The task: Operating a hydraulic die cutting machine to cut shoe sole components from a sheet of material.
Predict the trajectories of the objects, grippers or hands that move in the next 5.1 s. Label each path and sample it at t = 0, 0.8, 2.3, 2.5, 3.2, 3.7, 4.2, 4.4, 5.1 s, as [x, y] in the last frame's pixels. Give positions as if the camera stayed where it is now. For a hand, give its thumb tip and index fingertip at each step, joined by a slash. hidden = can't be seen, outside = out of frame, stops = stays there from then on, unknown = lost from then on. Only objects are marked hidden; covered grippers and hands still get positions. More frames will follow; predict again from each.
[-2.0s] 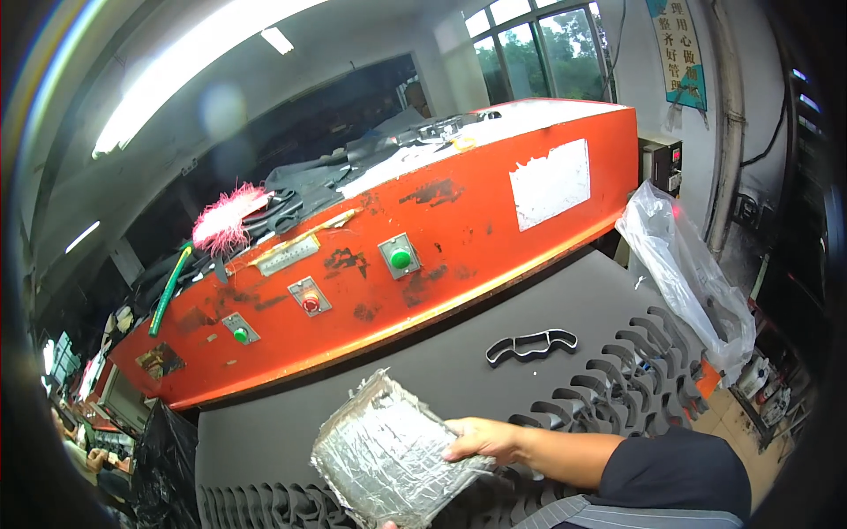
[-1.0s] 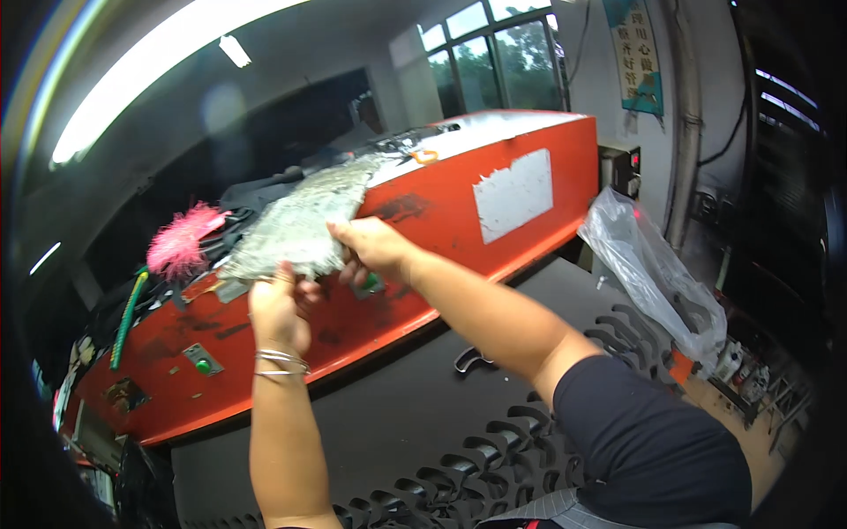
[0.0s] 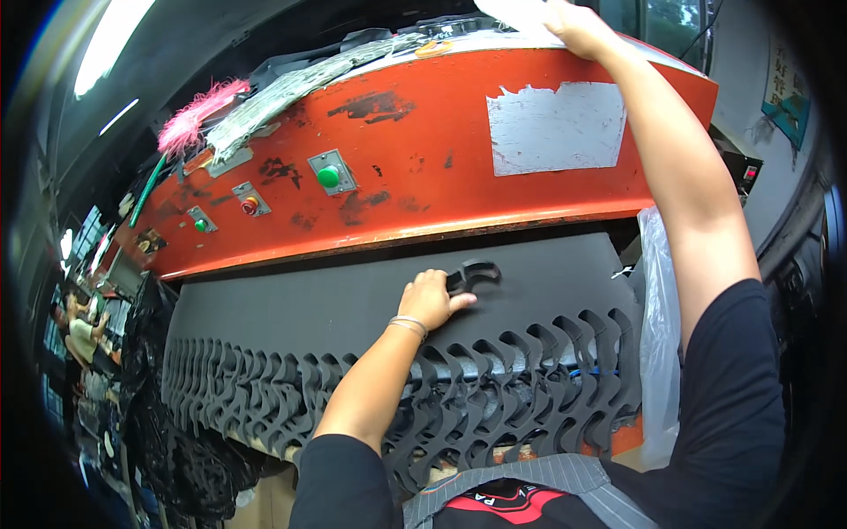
curved steel cutting die: [466, 278] [464, 357] [457, 305] [457, 305] [590, 250] [587, 247] [589, 252] [587, 258] hidden
white wax block: [513, 12] [462, 260] hidden hidden hidden hidden hidden hidden hidden
dark grey foam sheet: [364, 337] [364, 337] [371, 367] [395, 361] [421, 350] [401, 340] [435, 332] [360, 394] [360, 394]
left hand: [451, 302]/[425, 289] [426, 317]/[475, 316] [364, 385]/[346, 380] [347, 383]/[330, 378] [334, 368]/[318, 365] [325, 368]/[307, 366] [340, 367]/[320, 358] [285, 351]/[275, 339] [177, 289]/[161, 282]
right hand: [506, 32]/[521, 28] [507, 283]/[511, 295] [603, 274]/[612, 261] [485, 327]/[493, 295] [589, 292]/[600, 289] [592, 294]/[597, 286] [593, 293]/[601, 266] [595, 282]/[612, 249] [282, 264]/[292, 245]

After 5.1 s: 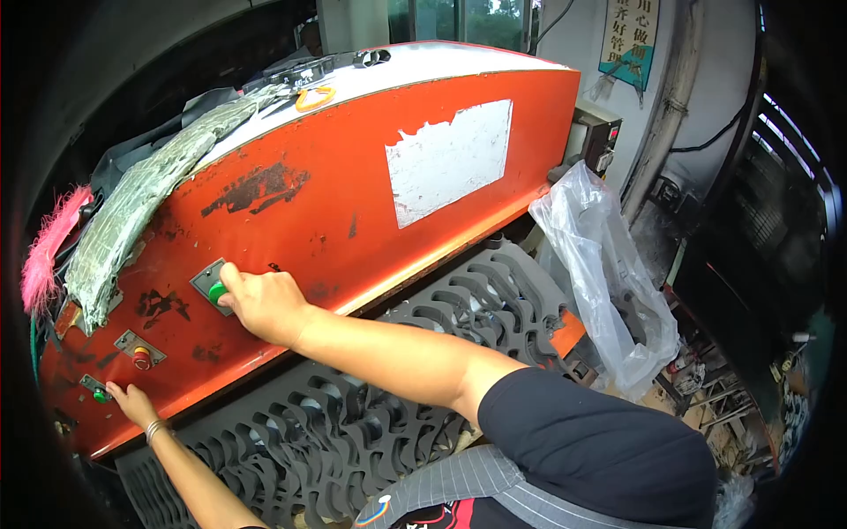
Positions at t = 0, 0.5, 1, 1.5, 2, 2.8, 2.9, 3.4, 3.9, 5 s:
curved steel cutting die: hidden hidden hidden hidden hidden [494, 218] [487, 221] [492, 216] [491, 198] [606, 250]
dark grey foam sheet: [337, 417] [337, 417] [337, 417] [337, 417] [406, 395] [482, 232] stops
pale sliding cutting board: [300, 516] [300, 516] [398, 467] [479, 407] [478, 410] hidden hidden hidden hidden hidden
left hand: [122, 379]/[105, 376] [121, 398]/[106, 392] [483, 431]/[478, 415] [496, 423]/[488, 408] [491, 422]/[483, 409] [504, 282]/[492, 267] [496, 259]/[484, 242] [494, 267]/[488, 249] [492, 261]/[487, 243] [502, 206]/[495, 207]
right hand: [230, 297]/[235, 274] [256, 312]/[265, 290] [486, 414]/[486, 405] [565, 429]/[561, 421] [565, 349]/[560, 345] [512, 252]/[504, 246] [505, 255]/[494, 243] [508, 254]/[498, 236] [498, 206]/[490, 196] [617, 297]/[598, 260]

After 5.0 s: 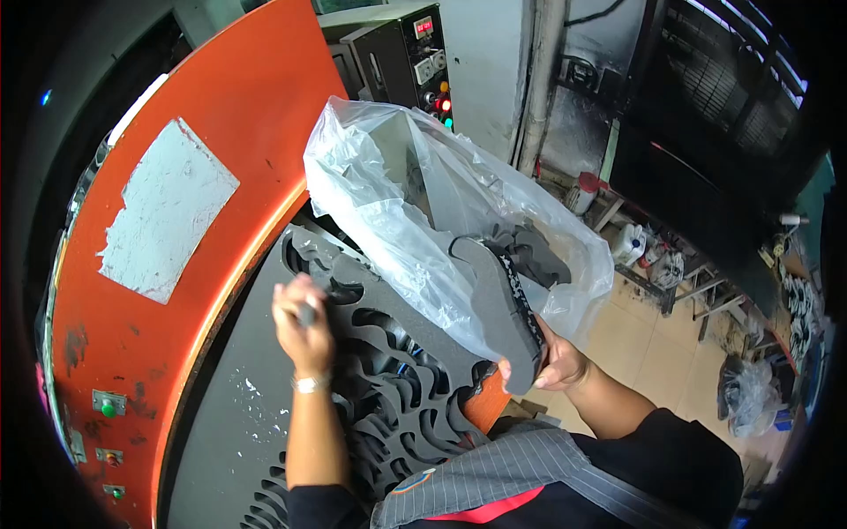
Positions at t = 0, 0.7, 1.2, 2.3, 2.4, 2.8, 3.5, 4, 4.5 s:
curved steel cutting die: [510, 307] [545, 302] [646, 300] [306, 303] [306, 302] [307, 302] [295, 419] hidden hidden
cut grey foam sole pieces: [308, 313] [514, 319] hidden hidden hidden hidden hidden hidden hidden
left hand: [322, 296]/[313, 301] [550, 363]/[531, 284] [446, 218]/[423, 225] [317, 347]/[296, 317] [316, 349]/[295, 318] [321, 346]/[300, 316] [201, 517]/[187, 514] outside outside/[435, 528]
right hand: [540, 384]/[504, 310] [546, 394]/[524, 355] [629, 364]/[622, 314] [352, 349]/[332, 296] [350, 349]/[331, 309] [354, 344]/[336, 316] [305, 492]/[279, 472] [174, 512]/[168, 503] [417, 524]/[419, 516]

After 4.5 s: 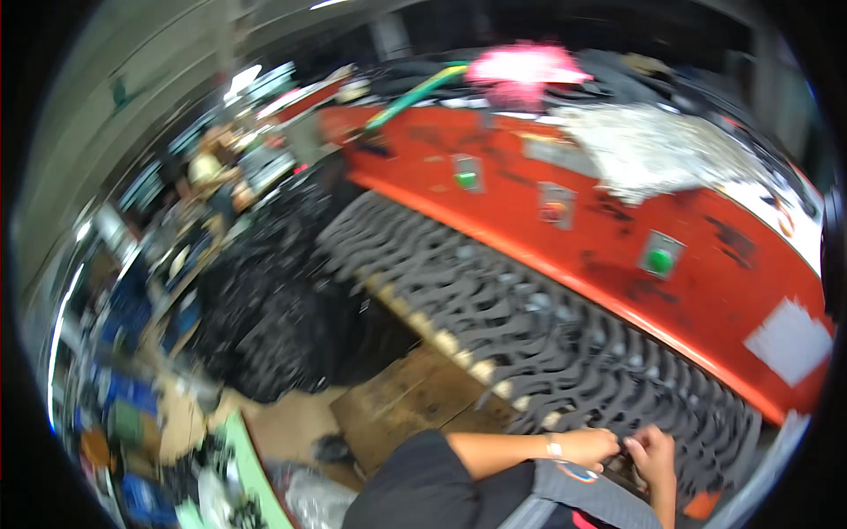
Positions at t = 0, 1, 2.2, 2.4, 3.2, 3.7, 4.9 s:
curved steel cutting die: hidden hidden [748, 357] [749, 358] [723, 340] [766, 357] [732, 419]
cut grey foam sole pieces: hidden hidden hidden hidden hidden [762, 355] [725, 320]
left hand: [596, 464]/[605, 452] [615, 418]/[617, 412] [700, 391]/[708, 367] [699, 391]/[706, 368] [677, 363]/[685, 344] [686, 358]/[691, 342] [732, 321]/[732, 313]
right hand: [625, 439]/[633, 438] [616, 439]/[635, 428] [731, 369]/[739, 366] [730, 369]/[740, 358] [700, 375]/[722, 340] [746, 395]/[766, 365] [708, 432]/[719, 424]

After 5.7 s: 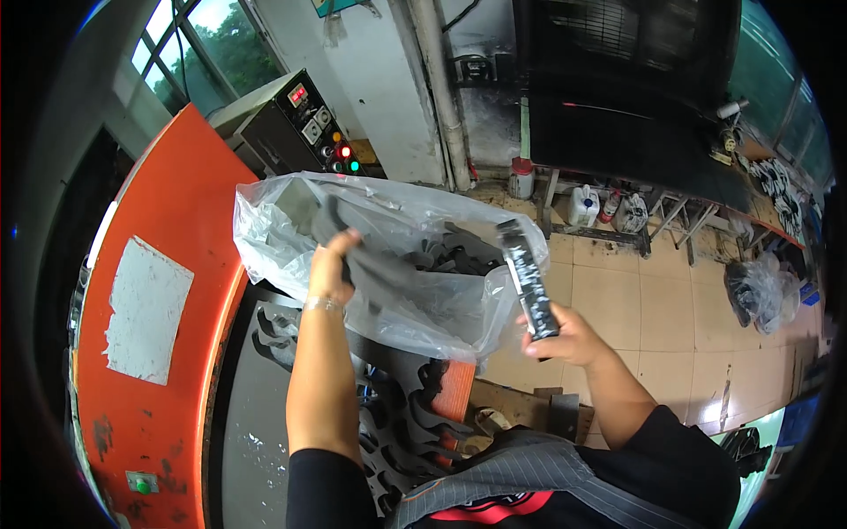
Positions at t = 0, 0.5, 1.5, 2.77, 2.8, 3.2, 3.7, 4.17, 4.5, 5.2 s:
curved steel cutting die: [528, 282] [384, 343] [272, 380] hidden hidden hidden hidden hidden hidden [287, 376]
dark grey foam sheet: [271, 430] [271, 430] [271, 430] [271, 430] [271, 430] [271, 430] [271, 430] outside outside [275, 521]
pale sliding cutting board: outside outside outside outside outside outside [440, 507] [426, 507] [429, 505] hidden
left hand: [363, 243]/[362, 236] [427, 381]/[420, 365] [289, 399]/[272, 390] unknown
right hand: [524, 355]/[514, 323] [435, 404]/[412, 367] [314, 408]/[292, 381] outside outside outside [458, 520]/[431, 512] [446, 507]/[423, 506] [445, 508]/[427, 505] [316, 402]/[304, 379]

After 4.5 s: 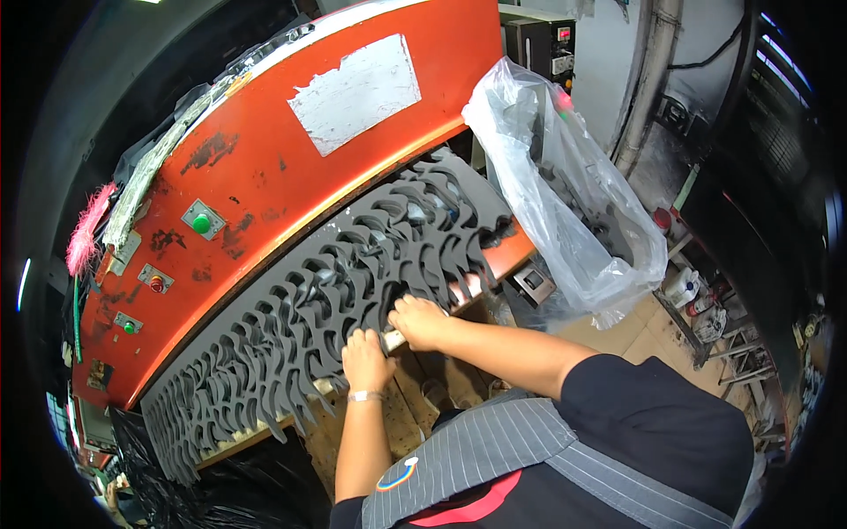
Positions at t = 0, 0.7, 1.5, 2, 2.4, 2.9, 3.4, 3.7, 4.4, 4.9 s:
curved steel cutting die: hidden [387, 164] [440, 125] [523, 153] [464, 146] [560, 160] [587, 188] [479, 147] [363, 171] [362, 166]
dark grey foam sheet: [304, 311] [288, 228] stops
cut grey foam sole pieces: hidden hidden [432, 128] [514, 154] [439, 132] [535, 162] hidden hidden hidden hidden
left hand: [392, 360]/[375, 343] [364, 221]/[354, 205] [389, 177]/[396, 169] [337, 157]/[329, 144] [439, 122]/[440, 121] [539, 167]/[552, 153] [499, 136]/[481, 159] [486, 162]/[485, 161] [355, 205]/[350, 183] unknown
right hand: [410, 337]/[400, 323] [393, 193]/[396, 177] [481, 150]/[447, 143] [523, 197]/[511, 171] [469, 200]/[473, 155] [552, 201]/[557, 194] [571, 222]/[577, 212] [485, 201]/[487, 169] [381, 208]/[382, 167] [381, 203]/[381, 171]

